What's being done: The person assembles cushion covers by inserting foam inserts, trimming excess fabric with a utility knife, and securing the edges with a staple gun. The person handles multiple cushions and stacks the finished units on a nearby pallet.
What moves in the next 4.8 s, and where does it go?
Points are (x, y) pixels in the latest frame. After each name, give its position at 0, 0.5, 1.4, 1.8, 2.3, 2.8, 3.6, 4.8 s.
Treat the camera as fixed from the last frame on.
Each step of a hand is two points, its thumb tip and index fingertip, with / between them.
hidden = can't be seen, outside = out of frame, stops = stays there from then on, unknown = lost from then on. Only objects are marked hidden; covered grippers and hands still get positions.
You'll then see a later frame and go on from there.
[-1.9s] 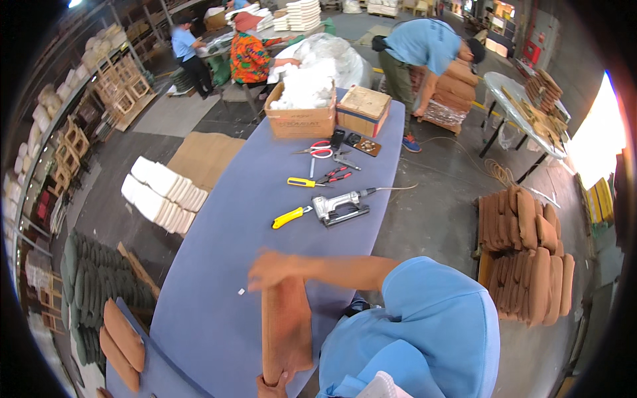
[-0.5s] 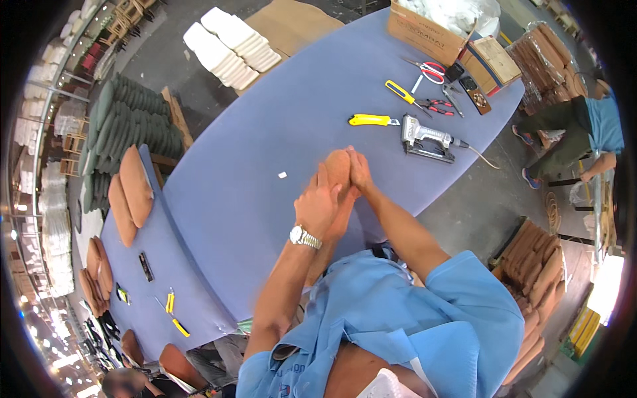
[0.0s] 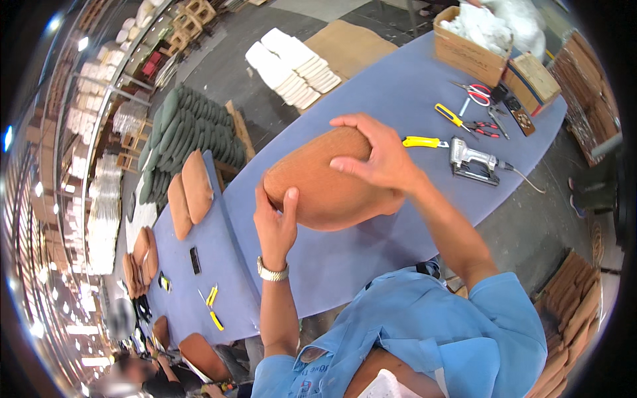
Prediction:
brown fabric-covered cushion: (330, 181) (305, 227) (318, 247) (328, 242) (382, 212) (374, 213) (361, 205) (352, 199)
left hand: (294, 192)/(270, 172) (261, 216)/(271, 204) (274, 207)/(279, 222) (255, 154)/(283, 178) (327, 135)/(344, 146) (336, 142)/(344, 150) (327, 149)/(339, 151) (326, 164)/(327, 159)
right hand: (335, 165)/(337, 123) (308, 247)/(299, 204) (321, 218)/(336, 213) (316, 180)/(336, 198) (347, 143)/(345, 158) (341, 151)/(339, 166) (334, 152)/(350, 168) (324, 156)/(333, 163)

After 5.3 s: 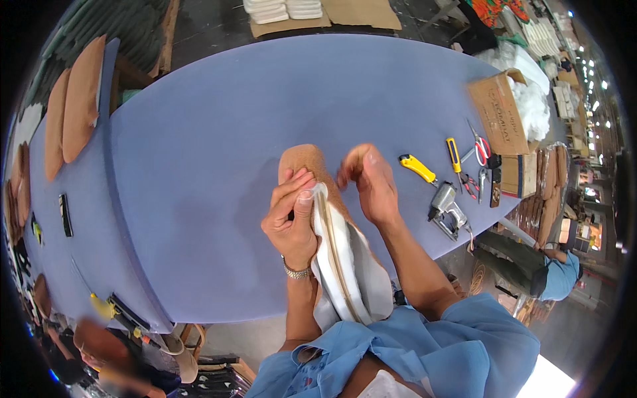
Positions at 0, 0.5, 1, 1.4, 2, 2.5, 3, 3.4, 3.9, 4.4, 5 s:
brown fabric-covered cushion: (336, 239) (313, 244) (316, 242) (320, 233) (323, 230) (323, 232) (317, 229) (311, 237) (302, 228) (293, 214) (296, 230)
silver pneumatic staple gun: (447, 209) (447, 209) (447, 209) (447, 209) (443, 201) (434, 214) (406, 216) (373, 179) (358, 187) (364, 176) (364, 177)
left hand: (306, 188)/(309, 177) (249, 187)/(263, 180) (278, 134)/(304, 139) (285, 161)/(296, 148) (296, 175)/(283, 144) (290, 175)/(272, 146) (303, 178)/(290, 142) (302, 182)/(291, 138) (304, 179)/(293, 133) (289, 151)/(300, 132) (286, 114)/(307, 149)
right hand: (352, 164)/(337, 167) (268, 168)/(266, 146) (276, 189)/(282, 154) (409, 221)/(422, 192) (437, 230)/(451, 201) (439, 219)/(445, 202) (408, 232)/(401, 209) (360, 210)/(331, 148) (347, 220)/(318, 150) (345, 218)/(320, 141) (333, 210)/(314, 142)

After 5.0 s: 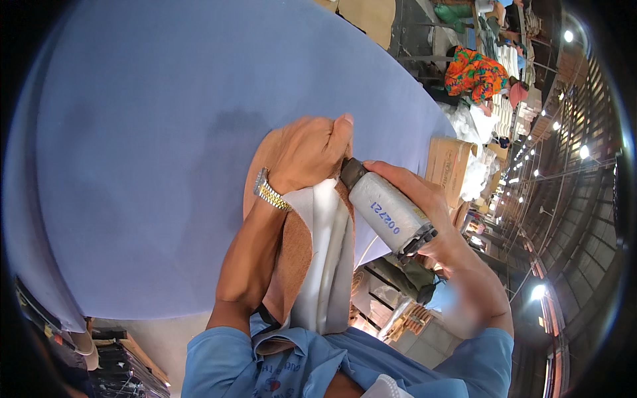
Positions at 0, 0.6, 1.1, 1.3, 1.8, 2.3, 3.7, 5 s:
brown fabric-covered cushion: (307, 244) (285, 240) (286, 337) (390, 309) (394, 368) (363, 371) (364, 380) (242, 343)
silver pneumatic staple gun: (388, 211) (367, 178) (319, 210) (322, 238) stops
left hand: (352, 117)/(336, 156) (323, 132)/(320, 133) (479, 233)/(399, 268) (474, 369)/(436, 377) (429, 362)/(431, 364) (395, 391)/outside (373, 380)/outside (276, 386)/(250, 394)
right hand: (371, 240)/(371, 165) (360, 202)/(356, 150) (321, 221)/(325, 194) (415, 233)/(426, 200) (478, 340)/(436, 339) outside/(421, 371) outside (228, 238)/(214, 220)

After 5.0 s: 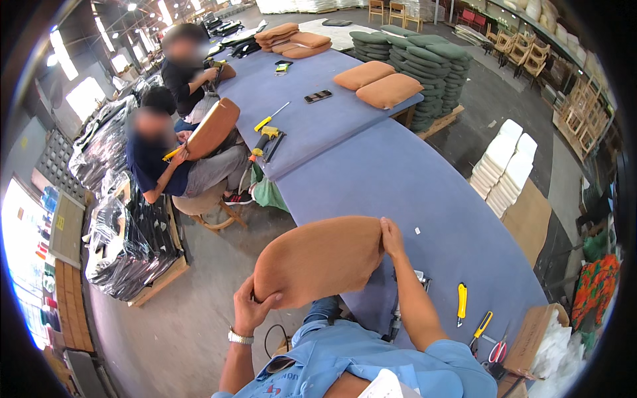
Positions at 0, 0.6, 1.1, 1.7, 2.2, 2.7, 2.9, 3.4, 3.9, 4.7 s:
brown fabric-covered cushion: (318, 261) (345, 261) (392, 256) (386, 258) (394, 263) (376, 278) (369, 278) (372, 272) (376, 272) (378, 277)
left hand: (280, 295)/(264, 273) (281, 291)/(286, 291) (349, 283)/(352, 294) (378, 276)/(371, 239) (349, 288)/(352, 274) (336, 272)/(324, 285) (332, 270)/(318, 285) (343, 257)/(322, 269) (346, 256)/(324, 267) (347, 260)/(328, 270)
right hand: (381, 219)/(377, 224) (401, 219)/(406, 213) (418, 200)/(428, 185) (409, 205)/(417, 187) (426, 201)/(434, 189) (445, 221)/(444, 218) (433, 222)/(432, 219) (432, 241)/(428, 234) (420, 238)/(431, 229) (427, 241)/(433, 238)

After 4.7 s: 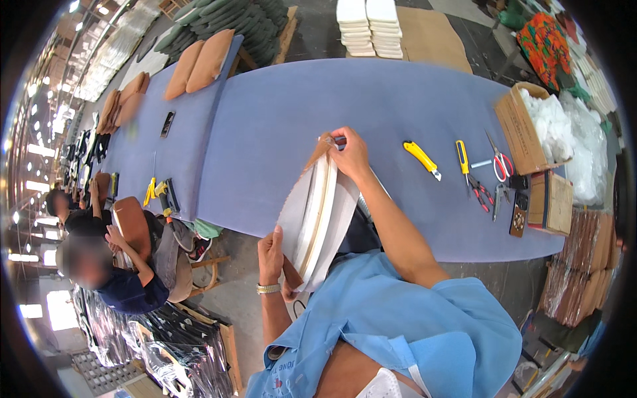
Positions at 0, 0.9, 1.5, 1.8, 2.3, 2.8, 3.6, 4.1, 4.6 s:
brown fabric-covered cushion: (317, 214) (306, 177) (297, 205) (294, 202) (281, 204) (269, 200) (273, 173) (279, 188) (280, 188)
left hand: (277, 227)/(275, 248) (306, 212)/(307, 199) (316, 169)/(304, 134) (318, 167)/(303, 141) (287, 170)/(273, 153) (275, 170)/(254, 154) (301, 188)/(250, 155) (293, 205)/(258, 179) (262, 187)/(255, 167)
right hand: (328, 144)/(332, 136) (302, 101)/(302, 101) (331, 162)/(334, 159) (329, 154)/(329, 148) (296, 159)/(304, 155) (283, 160)/(289, 155) (268, 135)/(270, 135) (257, 168)/(255, 155) (251, 149)/(246, 141)

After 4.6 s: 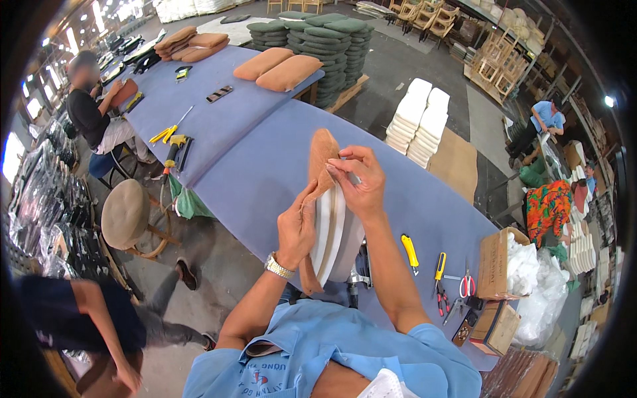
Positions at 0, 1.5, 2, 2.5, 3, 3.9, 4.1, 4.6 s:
brown fabric-covered cushion: (326, 211) (330, 174) (328, 175) (324, 180) (326, 170) (347, 187) (349, 189) (351, 193)
silver pneumatic staple gun: (358, 273) (358, 273) (358, 273) (358, 273) (358, 273) (371, 300) (393, 270) (394, 181)
left hand: (311, 201)/(312, 183) (326, 153)/(333, 158) (332, 141)/(348, 154) (348, 153)/(353, 173) (338, 149)/(350, 160) (364, 174)/(366, 156) (365, 176)/(367, 157) (372, 182)/(374, 160)
right hand: (329, 168)/(332, 161) (340, 153)/(339, 159) (349, 159)/(349, 164) (343, 158)/(343, 163) (341, 158)/(342, 164) (343, 288)/(357, 284) (375, 273)/(393, 263) (386, 184)/(388, 167)

